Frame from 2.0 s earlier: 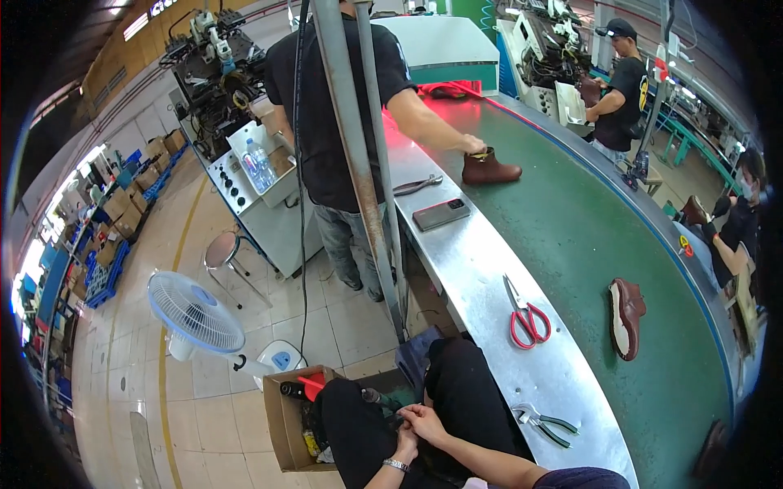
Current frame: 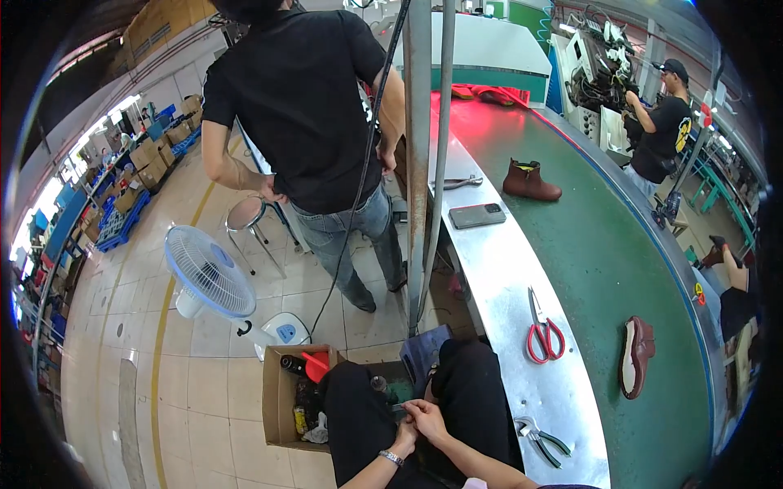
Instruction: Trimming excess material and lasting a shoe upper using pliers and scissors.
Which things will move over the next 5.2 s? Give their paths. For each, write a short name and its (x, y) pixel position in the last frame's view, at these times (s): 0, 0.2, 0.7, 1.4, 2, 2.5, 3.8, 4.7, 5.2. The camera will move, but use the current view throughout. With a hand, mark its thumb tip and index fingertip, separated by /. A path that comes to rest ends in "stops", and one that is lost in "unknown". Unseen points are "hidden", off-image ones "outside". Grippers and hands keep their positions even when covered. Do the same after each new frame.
brown leather ankle boot on a last: (530, 183) (530, 183) (530, 183) (530, 183) (530, 183) (530, 183) (545, 196) (417, 427) (418, 431)
left hand: (416, 418)/(419, 416) (420, 416)/(423, 413) (413, 415)/(419, 412) (406, 413)/(418, 407) (409, 412)/(414, 411) (420, 419)/(424, 422) (419, 420)/(423, 422) (434, 467)/(410, 400) (427, 477)/(407, 417)
right hand: (406, 406)/(400, 408) (410, 405)/(404, 407) (407, 405)/(401, 407) (403, 406)/(398, 408) (402, 405)/(396, 407) (511, 286)/(501, 287) (560, 180)/(560, 186) (437, 407)/(439, 374) (445, 471)/(436, 429)

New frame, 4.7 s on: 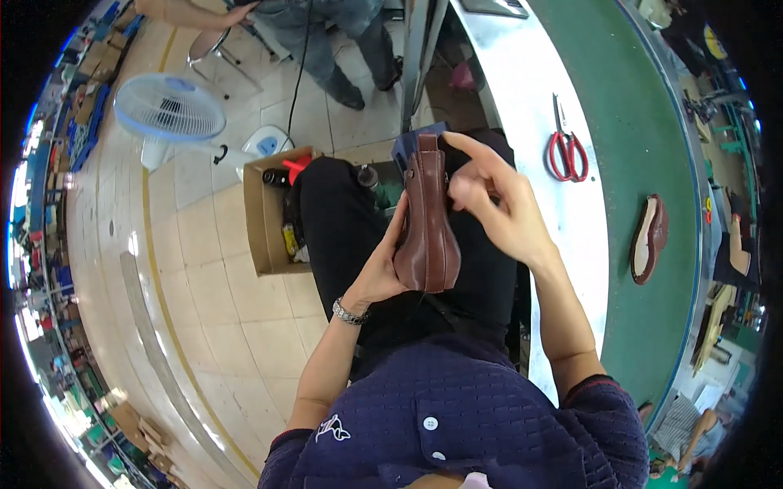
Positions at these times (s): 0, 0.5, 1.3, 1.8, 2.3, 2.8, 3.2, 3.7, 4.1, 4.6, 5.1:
brown leather ankle boot on a last: (427, 220) (422, 244) (323, 219) (368, 227) (369, 224) (376, 225) (368, 223) (362, 219) (368, 220) (366, 218) (374, 219)
green-handled lasting pliers: (548, 267) (548, 267) (547, 269) (551, 261) (415, 184) (413, 179) (406, 172) (408, 180) (416, 176) (404, 112) (377, 151)
left hand: (436, 289)/(406, 193) (425, 301)/(402, 220) (313, 258)/(319, 235) (358, 190)/(363, 188) (359, 166)/(355, 139) (361, 156)/(370, 142) (362, 160)/(367, 142) (358, 158)/(362, 139) (355, 147)/(367, 140) (363, 155)/(362, 139) (358, 160)/(361, 140)
right hand: (448, 198)/(449, 152) (448, 295)/(441, 234) (544, 286)/(562, 257) (548, 275)/(546, 258) (421, 206)/(420, 165) (414, 201)/(407, 153) (410, 189)/(403, 153) (414, 205)/(408, 158) (423, 201)/(409, 157) (412, 161)/(389, 95) (402, 173)/(370, 118)

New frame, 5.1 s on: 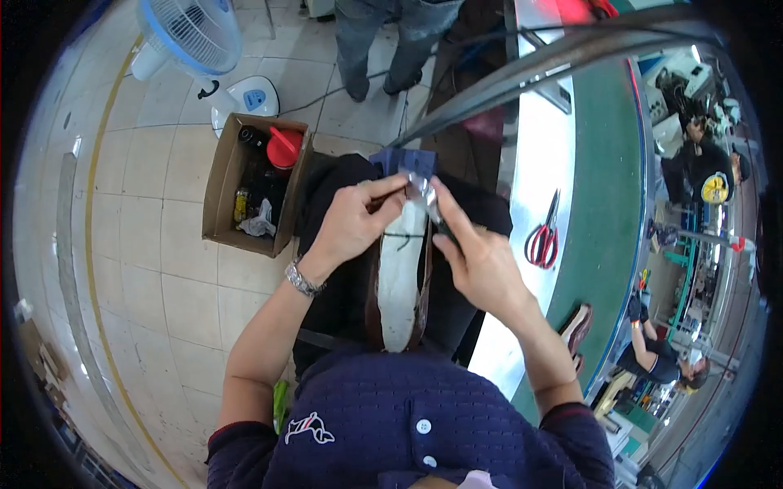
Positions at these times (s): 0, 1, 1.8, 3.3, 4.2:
brown leather ankle boot on a last: (400, 269) (391, 274) (309, 203) (373, 265) (399, 275)
green-handled lasting pliers: (434, 214) (511, 302) (478, 227) hidden (524, 303)
red-handled scissors: (546, 235) (546, 235) (546, 235) (527, 278) (495, 313)
left hand: (399, 201)/(405, 179) (395, 272)/(366, 197) (290, 161)/(267, 172) (347, 270)/(348, 254) (398, 243)/(407, 212)
right hand: (442, 239)/(444, 180) (495, 311)/(520, 295) (464, 238)/(454, 206) (509, 296)/(498, 283) (471, 320)/(469, 326)

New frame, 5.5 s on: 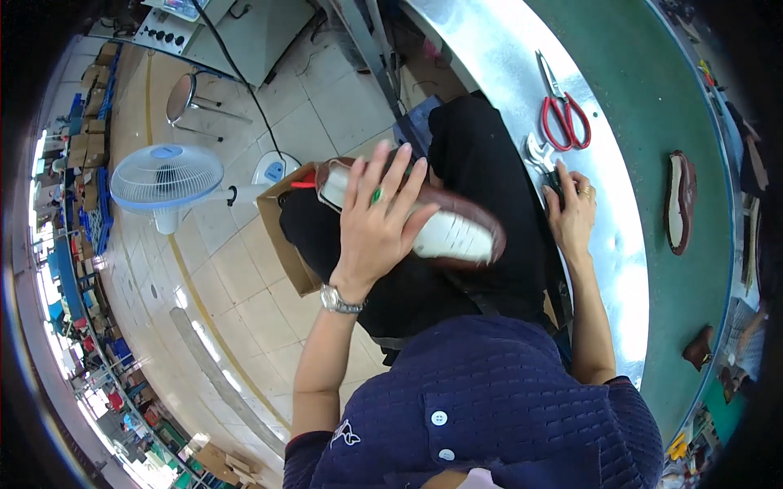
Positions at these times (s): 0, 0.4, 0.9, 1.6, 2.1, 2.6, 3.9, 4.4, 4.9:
brown leather ankle boot on a last: (416, 215) (415, 137) (418, 122) (418, 149) (399, 144) (405, 139) (399, 140) stops
green-handled lasting pliers: (548, 171) (563, 180) (481, 123) (485, 138) (465, 81) (481, 86) (424, 99) (405, 129) (384, 143)
left hand: (433, 210)/(421, 166) (428, 103)/(421, 92) (436, 145)/(402, 107) (445, 175)/(419, 125) (444, 156)/(413, 117) (444, 153)/(413, 115) (400, 163)/(378, 126) (404, 172)/(375, 134) (382, 183)/(354, 147)
right hand: (553, 189)/(563, 164) (552, 181)/(546, 176) (482, 139)/(455, 100) (495, 158)/(476, 115) (463, 97)/(440, 46) (475, 104)/(439, 47) (444, 125)/(386, 68) (433, 145)/(374, 96) (409, 157)/(358, 102)

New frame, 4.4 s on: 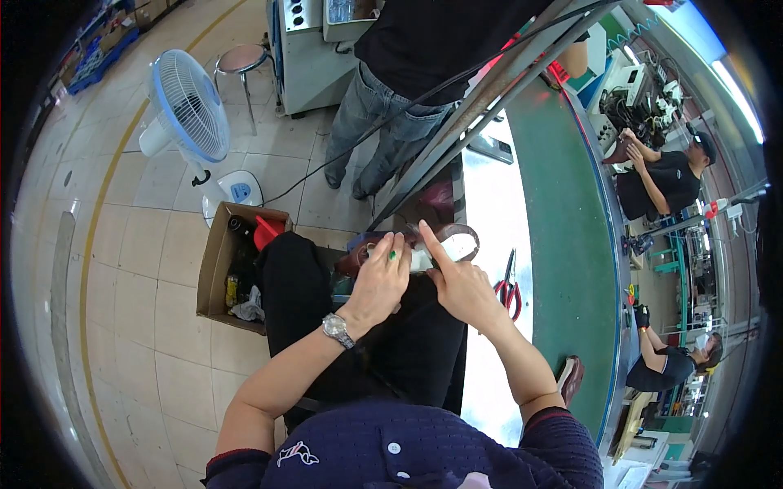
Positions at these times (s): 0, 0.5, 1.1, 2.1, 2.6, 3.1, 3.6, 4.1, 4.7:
brown leather ankle boot on a last: (411, 252) (415, 251) (412, 273) (368, 315) stops
green-handled lasting pliers: (427, 251) (410, 250) (459, 239) (378, 335) (358, 288) (361, 266) (360, 290) (346, 302) (327, 332)
left hand: (401, 276)/(407, 240) (381, 274)/(388, 238) (376, 287)/(393, 246) (341, 317)/(345, 297) (359, 294)/(357, 274) (359, 292)/(358, 270) (363, 310)/(359, 282) (338, 321)/(353, 304) (352, 354)/(356, 319)
right hand: (439, 271)/(434, 220) (420, 269)/(424, 216) (457, 257)/(464, 207) (406, 353)/(376, 318) (398, 307)/(355, 263) (395, 286)/(361, 251) (386, 306)/(351, 268) (382, 321)/(342, 289) (391, 345)/(331, 323)

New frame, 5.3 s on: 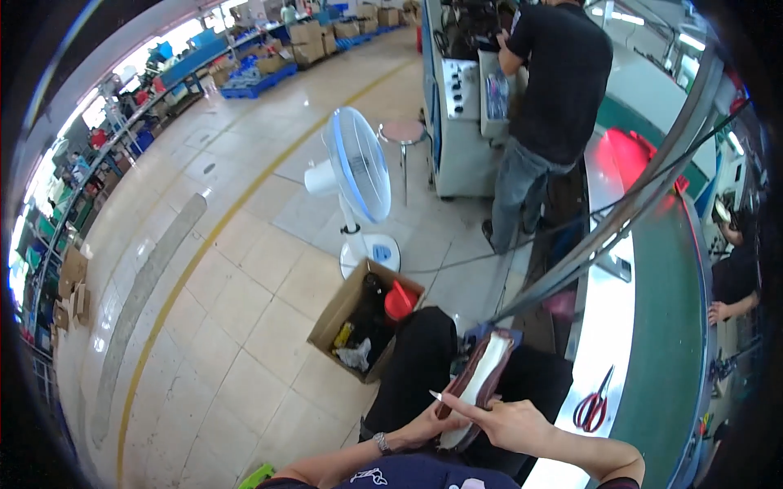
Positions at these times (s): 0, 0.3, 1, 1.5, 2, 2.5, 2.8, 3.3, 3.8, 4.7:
brown leather ankle boot on a last: (477, 389) (476, 383) (473, 390) (474, 395) (475, 391) (491, 383) (483, 416) (483, 424) (480, 428) (477, 429)
green-handled lasting pliers: (445, 399) (441, 420) (452, 403) (480, 384) (507, 363) (544, 430) (509, 459) (497, 468) (486, 468) (486, 460)
left hand: (463, 421)/(461, 388) (460, 437)/(467, 432) (460, 446)/(465, 437) (465, 450)/(466, 416) (471, 414)/(471, 384) (480, 431)/(480, 362) (458, 454)/(475, 382) (505, 416)/(495, 400) (501, 420)/(491, 405) (492, 409)/(485, 408)
right hand: (478, 424)/(449, 400) (471, 439)/(437, 422) (491, 425)/(455, 398) (502, 366)/(464, 336) (517, 384)/(516, 342) (533, 437)/(538, 427) (510, 447)/(498, 459) (493, 457)/(480, 479) (479, 468)/(476, 488) (481, 461)/(495, 484)

